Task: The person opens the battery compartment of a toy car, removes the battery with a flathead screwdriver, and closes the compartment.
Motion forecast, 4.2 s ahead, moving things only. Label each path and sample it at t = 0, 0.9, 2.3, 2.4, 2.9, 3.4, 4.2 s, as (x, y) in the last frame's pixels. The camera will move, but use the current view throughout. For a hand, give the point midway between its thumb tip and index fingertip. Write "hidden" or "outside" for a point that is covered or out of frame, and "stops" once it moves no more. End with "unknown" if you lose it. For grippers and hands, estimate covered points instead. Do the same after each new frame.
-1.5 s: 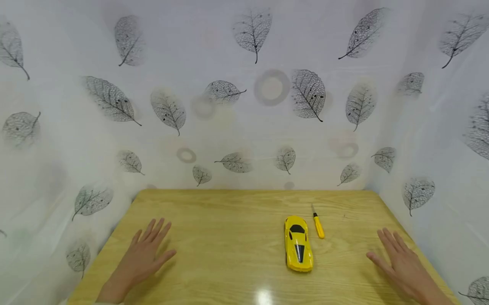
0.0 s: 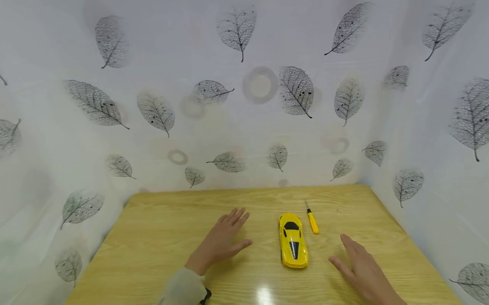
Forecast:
yellow toy car: (293, 241) (293, 241) (292, 240) (291, 240) (286, 239) (279, 239) (263, 240)
left hand: (249, 228) (277, 223) (285, 227) (284, 226) (277, 227) (270, 228) (254, 231)
right hand: (336, 247) (315, 253) (301, 257) (301, 257) (296, 254) (289, 254) (274, 255)

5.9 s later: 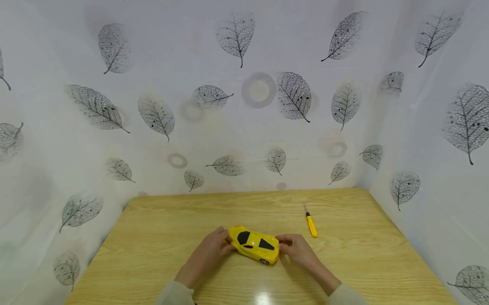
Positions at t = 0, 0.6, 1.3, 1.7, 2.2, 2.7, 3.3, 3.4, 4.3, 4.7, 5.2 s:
right hand: (277, 243) (277, 238) (276, 235) (274, 234) (273, 233) (273, 234) (272, 236) (272, 236) (272, 237) stops

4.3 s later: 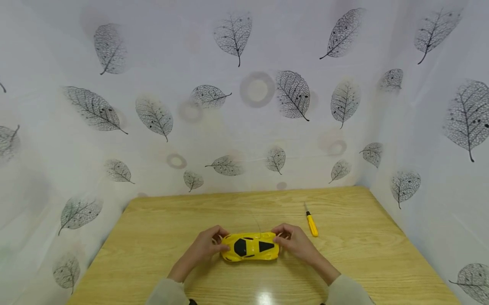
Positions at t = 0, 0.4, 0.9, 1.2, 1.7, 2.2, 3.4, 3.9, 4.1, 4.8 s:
yellow toy car: (251, 247) (251, 246) (250, 247) (250, 248) (250, 251) (250, 255) (250, 262) stops
left hand: (229, 243) (228, 243) (228, 241) (228, 246) (228, 252) (227, 256) (228, 270) (227, 271) (228, 270) (232, 261)
right hand: (272, 237) (272, 238) (271, 239) (272, 242) (272, 249) (273, 253) (274, 269) stops

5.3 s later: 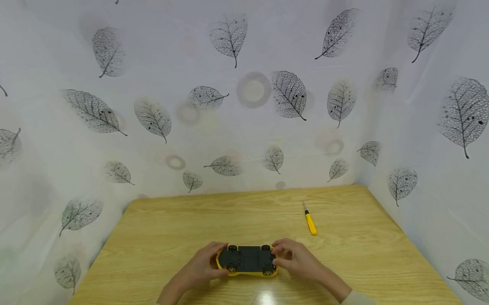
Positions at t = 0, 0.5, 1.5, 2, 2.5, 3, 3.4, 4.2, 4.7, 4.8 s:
right hand: (271, 259) (261, 249) (244, 252) (240, 254) (240, 256) (240, 256) (241, 256) (242, 255) stops

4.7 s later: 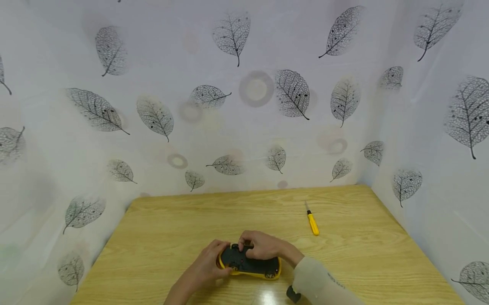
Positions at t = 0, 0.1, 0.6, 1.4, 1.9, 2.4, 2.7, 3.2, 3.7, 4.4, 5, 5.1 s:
black battery cover: (252, 264) (252, 264) (251, 263) (252, 262) (251, 261) (252, 261) (252, 260) (250, 250) (258, 241) (279, 235) (305, 231) (309, 231)
right hand: (243, 253) (243, 252) (241, 251) (239, 251) (238, 249) (239, 248) (240, 248) (244, 236) (256, 227) (281, 223) (309, 220) (313, 220)

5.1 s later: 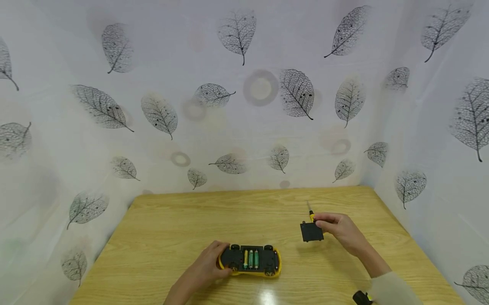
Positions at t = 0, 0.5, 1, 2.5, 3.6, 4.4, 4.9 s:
black battery cover: (312, 231) (332, 234) (340, 235) (340, 234) (338, 235) hidden hidden
right hand: (315, 220) (335, 223) (343, 225) (343, 227) (331, 220) (319, 223) (315, 225)

